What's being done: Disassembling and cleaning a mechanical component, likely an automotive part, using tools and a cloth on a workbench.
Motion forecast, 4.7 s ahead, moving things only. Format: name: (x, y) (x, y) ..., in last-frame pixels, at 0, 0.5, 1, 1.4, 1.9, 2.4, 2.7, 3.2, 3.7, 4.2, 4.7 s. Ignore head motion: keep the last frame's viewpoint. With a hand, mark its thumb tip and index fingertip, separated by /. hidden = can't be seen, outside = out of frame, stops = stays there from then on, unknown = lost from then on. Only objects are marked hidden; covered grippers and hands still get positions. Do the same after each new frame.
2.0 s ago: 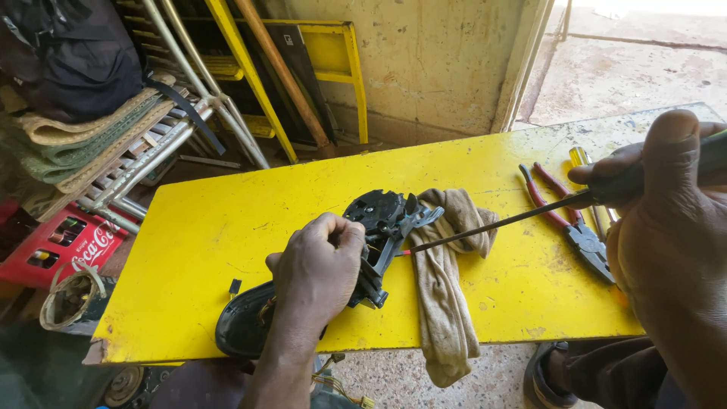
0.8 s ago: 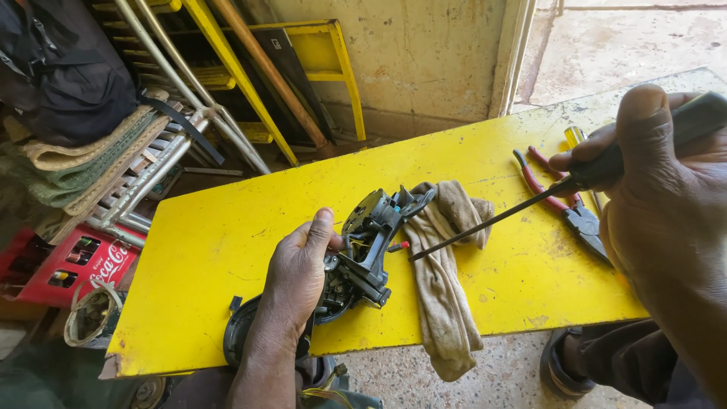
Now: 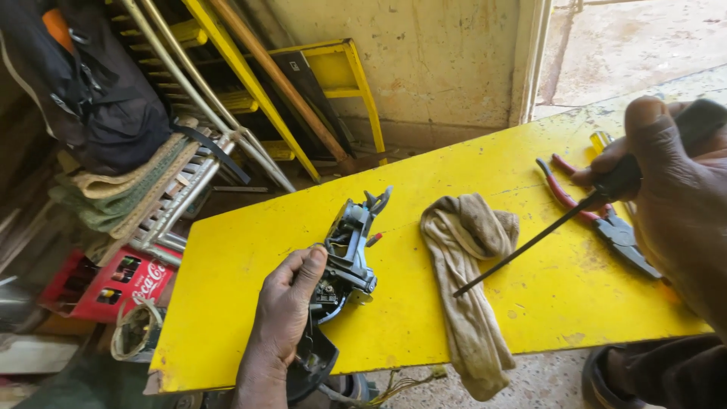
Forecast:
black side mirror mechanism: (335, 278) (349, 265) (358, 266) (359, 265) (368, 263) (365, 262) (364, 263) (364, 265) (364, 266) (348, 275) (357, 270)
long black-handled screwdriver: (593, 200) (582, 195) (583, 196) (568, 178) (528, 195) (526, 198) (533, 191) (532, 192) (539, 193) (547, 196) (537, 208)
left hand: (323, 253)/(332, 254) (358, 276)/(344, 266) (401, 296)/(373, 271) (393, 286)/(369, 260) (390, 275)/(383, 250) (387, 275)/(376, 254) (383, 279)/(381, 247) (380, 282)/(379, 244) (392, 293)/(368, 234) (308, 253)/(317, 225) (350, 229)/(354, 234)
right hand: (646, 104)/(626, 141) (625, 110)/(618, 128) (621, 110)/(616, 128) (624, 117)/(596, 153) (570, 154)/(599, 147) (565, 145)/(582, 151) (578, 136)/(587, 145) (572, 136)/(584, 145) (578, 134)/(588, 146) (594, 119)/(590, 142) (574, 137)/(569, 158)

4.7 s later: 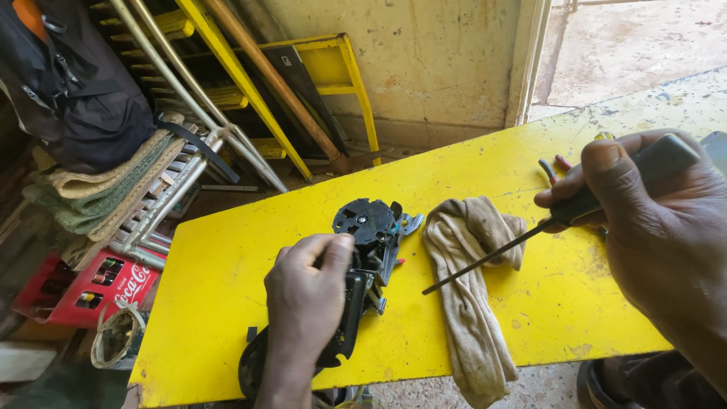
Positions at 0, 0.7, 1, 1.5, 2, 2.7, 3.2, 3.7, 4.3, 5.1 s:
black side mirror mechanism: (354, 284) (381, 294) (383, 293) (373, 283) (352, 268) (342, 269) (353, 267) (366, 263) (368, 267) (362, 266)
long black-handled screwdriver: (552, 220) (550, 232) (550, 234) (539, 240) (546, 231) (533, 240) (524, 241) (435, 253) (435, 260) (582, 147)
left hand: (348, 239)/(351, 243) (360, 303)/(364, 296) (365, 311)/(368, 301) (360, 278)/(344, 261) (346, 278)/(329, 242) (325, 263)/(319, 238) (385, 332)/(330, 240) (373, 330)/(330, 240) (359, 336)/(338, 245) (359, 339)/(321, 240)
right hand: (596, 144)/(588, 166) (583, 153)/(578, 177) (589, 150)/(584, 174) (567, 160)/(559, 190) (576, 153)/(571, 168) (555, 162)/(553, 180) (542, 164)/(540, 191) (400, 263)/(417, 259) (398, 275)/(423, 272) (632, 115)/(653, 112)

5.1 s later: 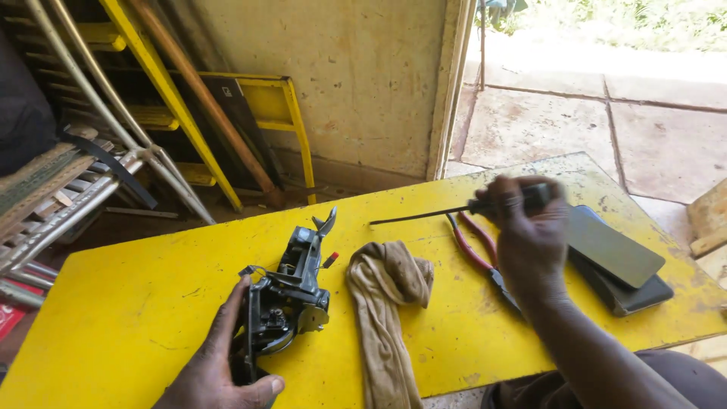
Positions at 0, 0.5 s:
long black-handled screwdriver: (471, 207) (417, 269)
right hand: (503, 187)/(517, 186) (428, 289)/(431, 282)

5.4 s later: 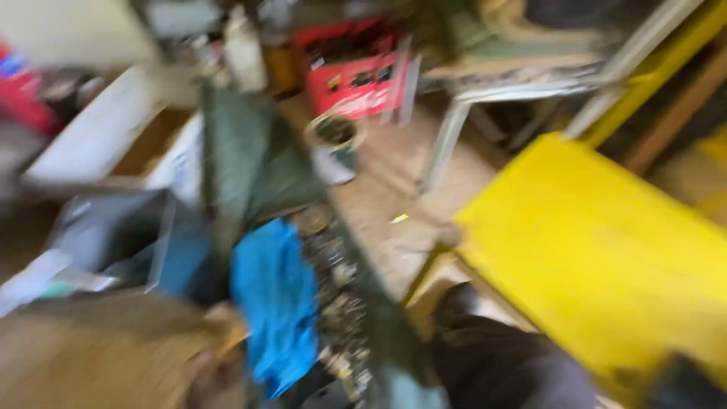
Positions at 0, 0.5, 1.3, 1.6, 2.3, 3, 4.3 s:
black side mirror mechanism: (679, 384) (679, 384) (679, 384) outside outside outside outside

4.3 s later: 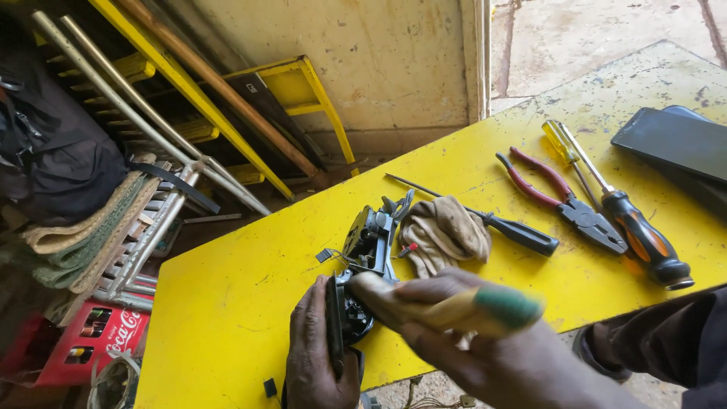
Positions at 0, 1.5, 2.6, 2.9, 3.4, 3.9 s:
black side mirror mechanism: (358, 278) (391, 277) (359, 286) (363, 285) (366, 290) (352, 288)
wooden paintbrush: (423, 309) (427, 320) (485, 261) (486, 258) (510, 162) (509, 179)
left hand: (346, 351)/(319, 280) (388, 337)/(373, 280) (342, 353)/(335, 290) (340, 351)/(339, 288) (332, 361)/(347, 299) (315, 346)/(318, 297)
right hand: (404, 333)/(393, 298) (409, 339)/(421, 330) (476, 254)/(489, 257) (476, 242)/(542, 275) (506, 161)/(521, 194) (519, 201)/(516, 211)

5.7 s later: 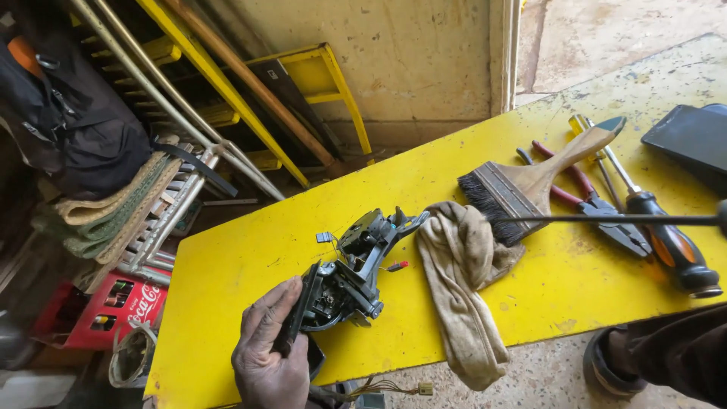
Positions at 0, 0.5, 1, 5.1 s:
black side mirror mechanism: (338, 284) (340, 293) (340, 294) (330, 298)
long black-handled screwdriver: hidden (495, 308) (470, 341) outside
left hand: (296, 335)/(294, 286) (303, 328)/(303, 290) (298, 341)/(307, 292) (314, 292)/(322, 266)

